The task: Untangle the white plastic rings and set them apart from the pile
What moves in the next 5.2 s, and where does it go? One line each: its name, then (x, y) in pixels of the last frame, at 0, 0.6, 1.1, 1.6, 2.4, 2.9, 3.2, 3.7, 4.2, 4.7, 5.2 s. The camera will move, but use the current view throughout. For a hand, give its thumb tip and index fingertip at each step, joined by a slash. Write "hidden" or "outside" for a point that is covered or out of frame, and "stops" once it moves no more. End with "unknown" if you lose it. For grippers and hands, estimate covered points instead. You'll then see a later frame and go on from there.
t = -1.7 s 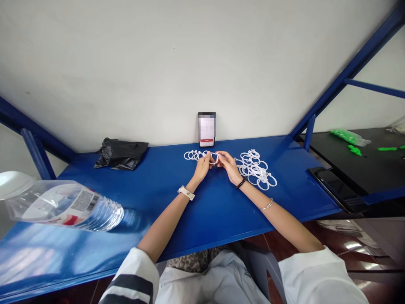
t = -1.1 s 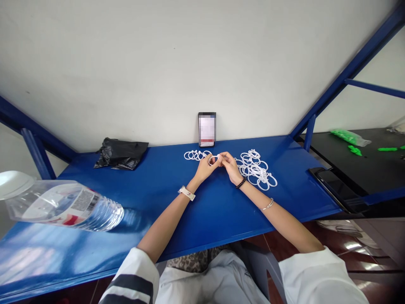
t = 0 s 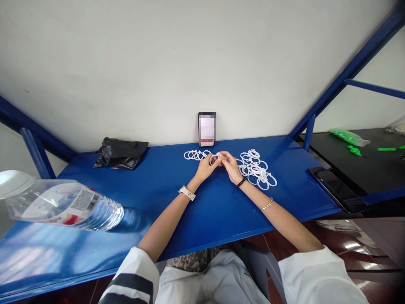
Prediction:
left hand: (221, 158)/(214, 164) (219, 157)/(218, 167) (223, 161)/(218, 162) (219, 157)/(218, 165) (208, 149)/(215, 167) (213, 151)/(215, 162) (219, 156)/(216, 160) (215, 152)/(216, 162) (211, 150)/(216, 168) (212, 150)/(215, 169) (214, 152)/(214, 168)

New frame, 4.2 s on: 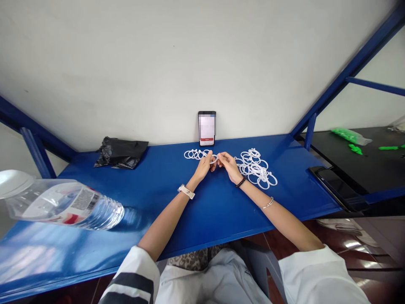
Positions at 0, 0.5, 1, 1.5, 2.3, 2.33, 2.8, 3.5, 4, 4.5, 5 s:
left hand: (211, 149)/(216, 167) (212, 150)/(215, 168) (214, 151)/(214, 168) (216, 153)/(214, 166) (213, 150)/(214, 167) (212, 150)/(214, 168) (206, 148)/(215, 167) (212, 149)/(214, 160) (215, 151)/(214, 158) stops
right hand: (218, 154)/(218, 159) (218, 154)/(218, 159) (218, 155)/(219, 159) (218, 155)/(218, 159) (217, 155)/(216, 157) (217, 155)/(215, 157) (215, 158)/(213, 154) (217, 155)/(217, 157) (217, 149)/(218, 156) (212, 145)/(216, 155) (215, 147)/(215, 156)

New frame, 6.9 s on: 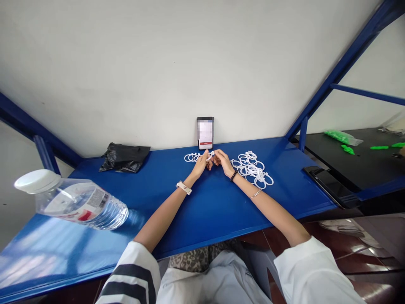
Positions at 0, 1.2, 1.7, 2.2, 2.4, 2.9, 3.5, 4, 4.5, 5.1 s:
left hand: (208, 149)/(213, 162) (205, 149)/(213, 164) (216, 156)/(212, 156) (215, 154)/(213, 157) (213, 152)/(213, 157) (211, 151)/(212, 158) (213, 153)/(214, 155) (212, 153)/(214, 155) (208, 150)/(210, 158) (213, 155)/(210, 168)

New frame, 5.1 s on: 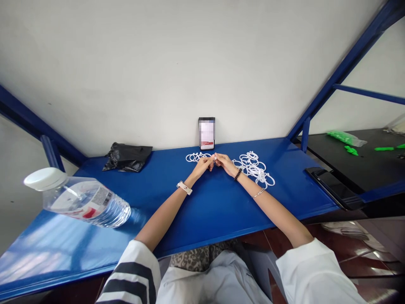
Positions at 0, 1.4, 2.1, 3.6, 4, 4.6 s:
right hand: (215, 153)/(216, 162) (216, 152)/(216, 160) (212, 157)/(210, 153) (216, 152)/(215, 157) (216, 152)/(216, 158) (214, 154)/(214, 163)

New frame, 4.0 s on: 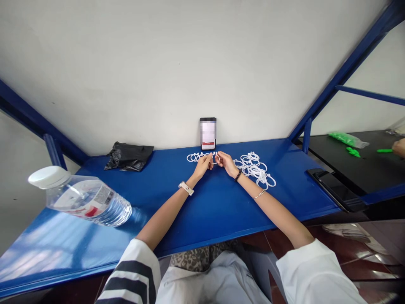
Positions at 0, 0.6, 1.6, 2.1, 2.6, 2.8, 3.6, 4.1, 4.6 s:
left hand: (213, 153)/(212, 164) (214, 155)/(211, 168) (212, 152)/(212, 159) (220, 159)/(214, 157) (216, 156)/(214, 159) (216, 155)/(214, 160) (219, 160)/(212, 155) (214, 154)/(213, 163) (215, 155)/(214, 163)
right hand: (217, 152)/(216, 158) (215, 154)/(215, 163) (216, 154)/(212, 152) (215, 155)/(216, 156) (216, 155)/(218, 157) (216, 155)/(219, 158) (215, 155)/(214, 152) (215, 155)/(214, 152) (217, 153)/(216, 156)

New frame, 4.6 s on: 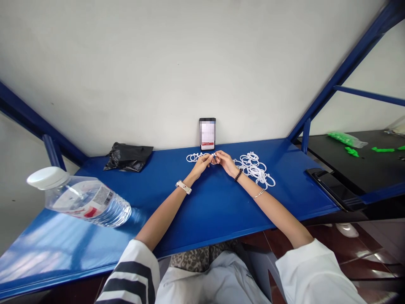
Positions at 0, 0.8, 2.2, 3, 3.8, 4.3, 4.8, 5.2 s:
white plastic ring: (214, 157) (214, 160) (214, 161) (212, 157) (213, 158) (211, 164) (218, 175) (221, 173)
left hand: (214, 156)/(214, 163) (215, 158)/(213, 168) (215, 157)/(213, 160) (218, 161)/(212, 154) (216, 156)/(214, 159) (212, 153)/(213, 163) (214, 158)/(213, 164) (219, 168)/(218, 170)

